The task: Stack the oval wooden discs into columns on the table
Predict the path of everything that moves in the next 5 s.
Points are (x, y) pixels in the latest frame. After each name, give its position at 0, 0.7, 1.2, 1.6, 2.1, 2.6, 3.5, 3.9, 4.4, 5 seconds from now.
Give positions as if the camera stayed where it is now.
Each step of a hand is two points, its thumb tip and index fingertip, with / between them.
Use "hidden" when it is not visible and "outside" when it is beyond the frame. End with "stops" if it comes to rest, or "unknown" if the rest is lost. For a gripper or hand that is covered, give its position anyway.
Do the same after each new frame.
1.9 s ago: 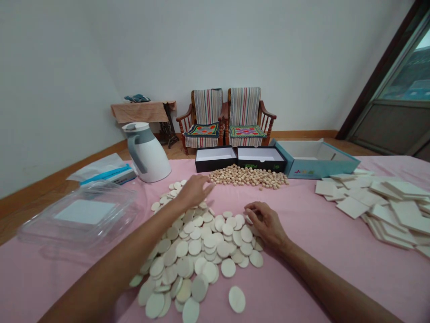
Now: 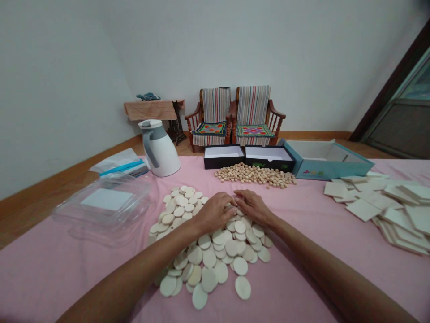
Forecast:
oval wooden disc: hidden (238, 206) (235, 198) (221, 186) (221, 185) (221, 185) (221, 185) hidden hidden hidden
oval wooden disc: hidden hidden hidden hidden (214, 206) (216, 209) (235, 196) (222, 184) stops
left hand: (236, 210)/(237, 207) (207, 210)/(210, 210) (211, 223)/(217, 221) (209, 222)/(216, 218) stops
right hand: (237, 200)/(233, 195) (248, 207)/(238, 206) (237, 199)/(233, 197) (219, 188)/(222, 184) (222, 211)/(213, 205) (223, 213)/(218, 210) (240, 201)/(235, 197) (224, 188)/(222, 185) (224, 189)/(222, 185) (229, 209)/(221, 207)

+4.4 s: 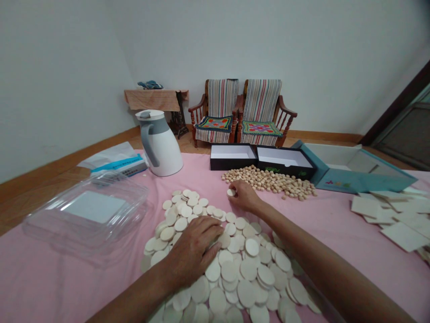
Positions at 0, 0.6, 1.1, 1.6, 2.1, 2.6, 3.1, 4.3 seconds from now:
oval wooden disc: hidden (233, 218) (234, 215) (235, 199) (230, 192) (237, 192) (238, 191) hidden
oval wooden disc: hidden hidden hidden hidden hidden hidden (245, 219) (238, 191)
right hand: (233, 196)/(231, 191) (241, 224)/(231, 220) (240, 217)/(235, 214) (239, 204)/(236, 199) (232, 196)/(230, 189) (238, 194)/(237, 190) (250, 225)/(243, 219) (247, 196)/(243, 192)

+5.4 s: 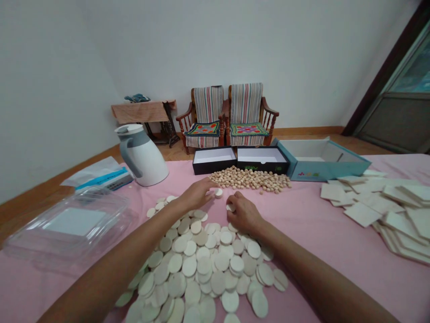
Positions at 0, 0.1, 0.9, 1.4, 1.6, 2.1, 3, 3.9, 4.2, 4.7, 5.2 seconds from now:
oval wooden disc: (229, 207) (230, 207) (229, 207) (229, 207) (228, 207) (228, 207) (229, 205) (213, 190) (213, 190) (213, 190) hidden
oval wooden disc: hidden hidden hidden hidden hidden hidden hidden (226, 238) (226, 237) (217, 193) (214, 190)
left hand: (214, 194)/(221, 188) (217, 197)/(223, 189) (218, 199)/(220, 191) (218, 203)/(221, 193) (219, 202)/(222, 192) (217, 196)/(220, 194) (208, 245)/(213, 240) (207, 248)/(213, 242) stops
right hand: (231, 212)/(229, 206) (231, 211)/(228, 206) (231, 211)/(228, 206) (230, 211)/(228, 206) (230, 211)/(228, 206) (230, 212)/(228, 206) (232, 210)/(230, 205) (222, 209)/(222, 207) (236, 247)/(224, 234) (223, 197)/(218, 192) (224, 191)/(219, 186)

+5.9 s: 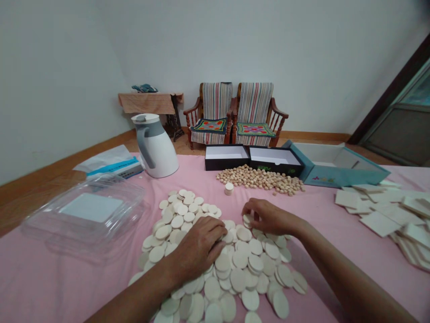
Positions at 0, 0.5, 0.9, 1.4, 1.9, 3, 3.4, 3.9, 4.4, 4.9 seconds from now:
oval wooden disc: (247, 219) (228, 183) (229, 185) (229, 185) (229, 185) hidden hidden hidden hidden hidden
oval wooden disc: hidden hidden (248, 223) (245, 215) (243, 208) (230, 184) (230, 184) hidden hidden hidden
oval wooden disc: hidden hidden hidden hidden hidden (244, 232) (243, 217) (230, 184) stops
right hand: (254, 223)/(245, 218) (227, 188)/(230, 184) (238, 190)/(239, 190) (255, 220)/(242, 215) (246, 212)/(241, 207) (255, 241)/(242, 230) (249, 221)/(242, 216) (242, 193)/(241, 189) (228, 188)/(233, 185) (234, 195)/(235, 194)

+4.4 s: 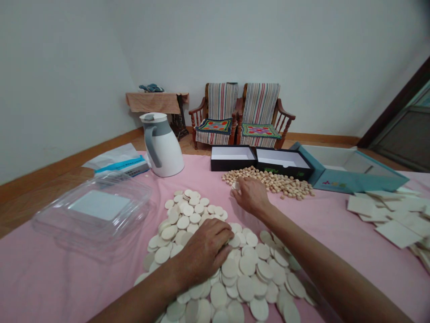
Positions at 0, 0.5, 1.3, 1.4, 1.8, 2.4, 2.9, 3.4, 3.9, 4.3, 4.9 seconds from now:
oval wooden disc: hidden hidden (256, 218) (255, 219) (255, 204) (247, 193) (246, 192) (246, 193) (246, 193) hidden hidden
oval wooden disc: hidden hidden hidden hidden (248, 234) (248, 234) (248, 234) (248, 234) (249, 226) (246, 191) (247, 192)
right hand: (235, 190)/(239, 186) (241, 197)/(242, 196) (268, 217)/(255, 209) (264, 218)/(257, 211) (258, 209)/(254, 203) (249, 197)/(248, 191) (247, 195)/(243, 190) (260, 238)/(247, 231) (254, 232)/(246, 223) (247, 194)/(249, 192) (268, 230)/(260, 228)

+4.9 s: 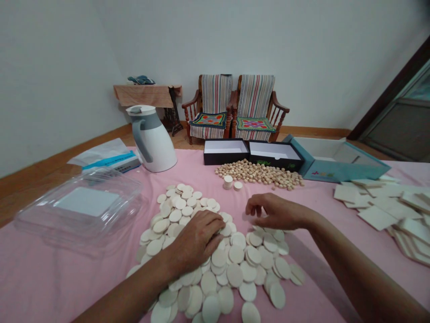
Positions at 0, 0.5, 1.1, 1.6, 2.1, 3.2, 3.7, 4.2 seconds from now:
oval wooden disc: hidden (253, 232) (252, 214) (250, 206) (237, 183) (239, 183) hidden hidden
oval wooden disc: hidden hidden hidden hidden hidden (251, 188) (238, 181) (240, 182)
left hand: (221, 237)/(228, 230) (221, 234)/(227, 228) (221, 235)/(227, 228) (219, 227)/(224, 225) (213, 224)/(218, 220) stops
right hand: (257, 219)/(250, 218) (261, 238)/(249, 230) (260, 220)/(246, 215) (256, 211)/(247, 207) (239, 186)/(238, 180) (255, 193)/(249, 187) (237, 182)/(242, 182) (264, 226)/(258, 220)

